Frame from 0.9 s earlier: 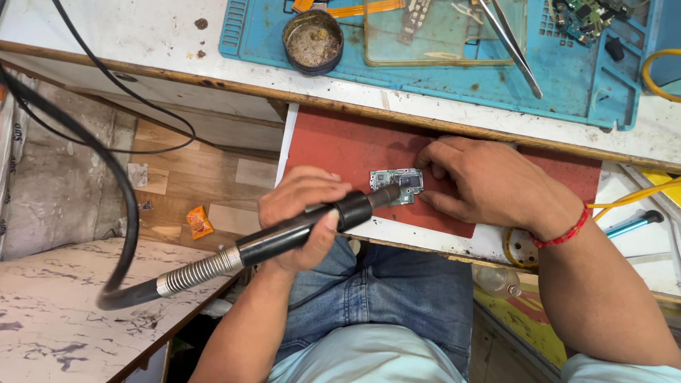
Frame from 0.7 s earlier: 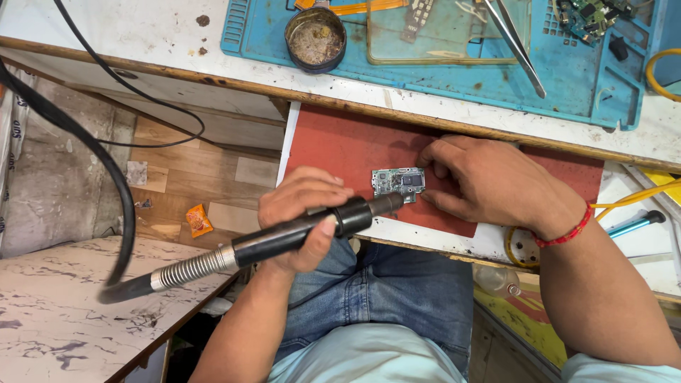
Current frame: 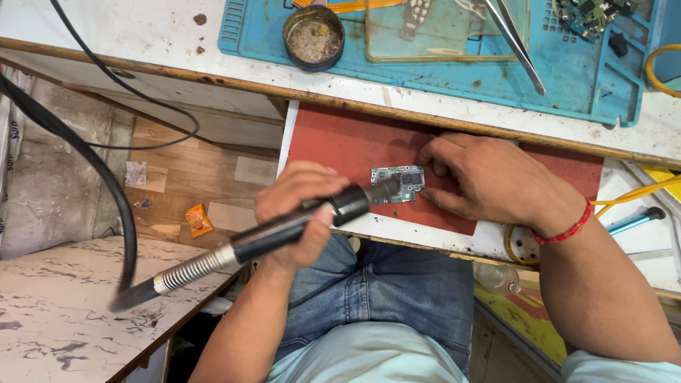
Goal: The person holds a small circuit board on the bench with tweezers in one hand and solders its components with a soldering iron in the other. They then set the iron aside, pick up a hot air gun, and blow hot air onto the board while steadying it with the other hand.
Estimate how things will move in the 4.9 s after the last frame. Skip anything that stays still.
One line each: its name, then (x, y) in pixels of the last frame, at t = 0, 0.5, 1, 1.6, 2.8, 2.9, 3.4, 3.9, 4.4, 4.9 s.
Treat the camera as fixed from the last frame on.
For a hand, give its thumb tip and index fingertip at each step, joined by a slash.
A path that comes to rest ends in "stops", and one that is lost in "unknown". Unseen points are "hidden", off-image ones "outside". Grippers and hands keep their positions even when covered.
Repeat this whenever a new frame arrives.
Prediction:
black hot air gun: (287, 228) (294, 231) (297, 231) (289, 220) (282, 226) (280, 225) (271, 223) (283, 227) (280, 227) (290, 225)
left hand: (330, 209)/(334, 187) (333, 209)/(337, 186) (336, 208)/(340, 185) (341, 207)/(343, 183) (325, 205)/(330, 184) (320, 200)/(325, 180) (312, 202)/(318, 182) (323, 207)/(327, 185) (321, 207)/(327, 184) (332, 209)/(335, 184)

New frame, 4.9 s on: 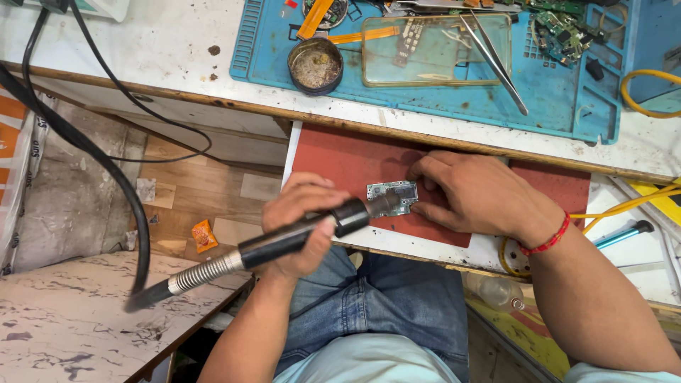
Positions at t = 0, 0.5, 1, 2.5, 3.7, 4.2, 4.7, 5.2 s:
black hot air gun: (293, 236) (294, 238) (302, 242) (299, 238) (297, 239) (293, 239) (293, 236) (281, 227)

